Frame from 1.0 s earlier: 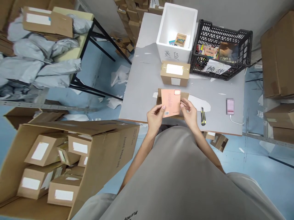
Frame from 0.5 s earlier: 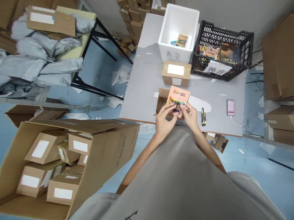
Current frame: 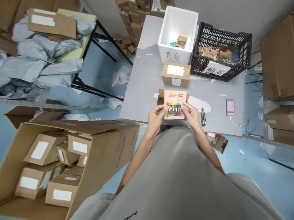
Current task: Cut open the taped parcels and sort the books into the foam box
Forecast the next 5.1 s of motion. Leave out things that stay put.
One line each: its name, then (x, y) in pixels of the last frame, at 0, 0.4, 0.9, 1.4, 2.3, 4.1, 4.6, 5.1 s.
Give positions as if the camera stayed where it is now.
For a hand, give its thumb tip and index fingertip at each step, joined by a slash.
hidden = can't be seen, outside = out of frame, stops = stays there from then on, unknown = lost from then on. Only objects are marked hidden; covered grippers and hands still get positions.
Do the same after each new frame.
small pink book: (175, 105) (171, 99) (175, 104) (173, 98) (180, 104) (179, 105) (173, 101) (166, 102)
left hand: (168, 106)/(167, 106) (173, 110)/(171, 107) (167, 105)/(166, 106) (168, 105)/(168, 105) (171, 105)/(169, 103) (186, 115)/(189, 114) (167, 102)/(166, 98) (168, 101)/(174, 99)
right hand: (181, 105)/(176, 102) (169, 110)/(170, 104) (180, 105)/(177, 104) (177, 107)/(176, 100) (185, 105)/(184, 103) unknown

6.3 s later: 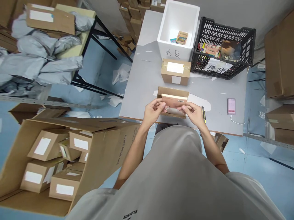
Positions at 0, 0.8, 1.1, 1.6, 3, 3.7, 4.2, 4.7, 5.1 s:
small pink book: (174, 101) (181, 98) (178, 105) (175, 34) (178, 36) stops
opened cardboard box with padding: (173, 103) (173, 103) (173, 103) (173, 103) (192, 130) (214, 153) (219, 141) stops
left hand: (166, 103)/(166, 102) (187, 111)/(188, 97) (174, 104)/(171, 100) (167, 34)/(160, 29) (181, 127)/(180, 123) (221, 155)/(217, 153) unknown
right hand: (182, 105)/(179, 106) (183, 96)/(175, 103) (182, 110)/(181, 101) (181, 39)/(184, 37) (209, 142)/(208, 134) (245, 166)/(241, 161) (254, 153)/(252, 152) (246, 146)/(243, 145) (210, 148)/(207, 142)

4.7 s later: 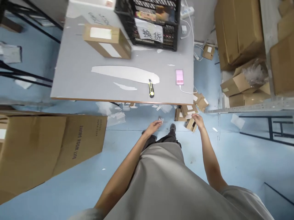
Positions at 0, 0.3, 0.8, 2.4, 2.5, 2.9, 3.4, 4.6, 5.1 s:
taped parcel with wide white label: outside outside outside outside outside outside (47, 87) (41, 49) (41, 49)
right hand: (192, 114)/(192, 116) (132, 113)/(138, 111) outside outside outside outside (17, 114)/(16, 104) outside outside

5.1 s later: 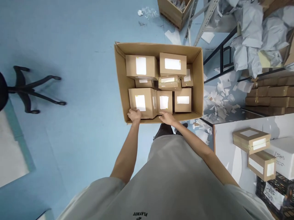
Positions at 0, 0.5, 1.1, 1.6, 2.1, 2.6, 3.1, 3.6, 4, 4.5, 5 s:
large taped parcel: (143, 103) (149, 99) (229, 117) (248, 180) (243, 159) stops
small narrow taped parcel: (169, 82) (169, 82) (169, 82) (169, 82) (169, 82) (169, 82) (169, 82) (167, 84) (185, 90) (257, 167) (235, 182)
right hand: (160, 117)/(158, 113) (159, 108)/(160, 104) (228, 140)/(234, 133) (244, 188)/(256, 191) (230, 158)/(232, 153) (214, 134)/(213, 128) (179, 111)/(178, 106) (172, 90)/(176, 87) (193, 102)/(191, 98) (248, 183)/(239, 174) (233, 189)/(224, 183)

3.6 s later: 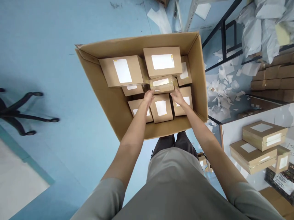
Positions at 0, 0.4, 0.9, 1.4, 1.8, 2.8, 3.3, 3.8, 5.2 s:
large taped parcel: (253, 155) (253, 155) (253, 155) (253, 155) (256, 155) (252, 157) (252, 157) (252, 157) (262, 161)
small narrow taped parcel: (162, 84) (185, 95) (277, 175) (246, 177) (240, 167) stops
medium taped parcel with white labels: (163, 62) (163, 62) (163, 62) (163, 62) (163, 62) (163, 62) (162, 65) (222, 112) (243, 175)
left hand: (155, 90)/(153, 89) (174, 96)/(169, 89) (291, 189)/outside (253, 171)/(254, 171) (250, 164)/(255, 163) (157, 87)/(149, 80) (157, 84)/(148, 75) (201, 106)/(204, 89) (254, 166)/(258, 163)
right hand: (170, 93)/(173, 86) (197, 111)/(194, 103) (266, 192)/(254, 179) (245, 187)/(235, 180) (238, 168)/(232, 162) (180, 107)/(182, 102) (176, 73)/(182, 69) (236, 136)/(236, 121) (234, 179)/(230, 177)

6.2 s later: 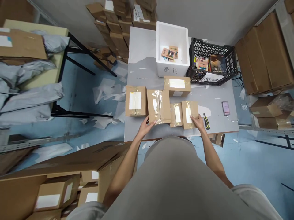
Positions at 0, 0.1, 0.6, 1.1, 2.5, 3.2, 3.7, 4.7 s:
large taped parcel: (159, 106) (158, 106) (156, 105) (156, 105) (156, 105) (156, 105) (156, 106) (156, 92)
small narrow taped parcel: (176, 114) (176, 114) (176, 114) (176, 114) (177, 112) (174, 97) (176, 93) (176, 93)
medium taped parcel with white labels: (190, 114) (190, 113) (190, 113) (190, 113) (190, 115) (188, 100) (188, 96) (187, 97)
long taped parcel with white labels: (177, 86) (177, 86) (177, 86) (187, 83) (216, 111) stops
left hand: (157, 120)/(153, 115) (156, 118)/(153, 116) (167, 96)/(160, 89) (177, 87)/(173, 84) (182, 124)/(183, 124) (180, 107)/(180, 106) (154, 127)/(156, 125) (165, 113)/(166, 112)
right hand: (191, 116)/(194, 114) (191, 115)/(194, 113) (187, 91)/(192, 88) (194, 88)/(196, 84) (180, 105)/(178, 99) (178, 90)/(177, 86) (163, 102)/(165, 93) (182, 102)/(189, 94)

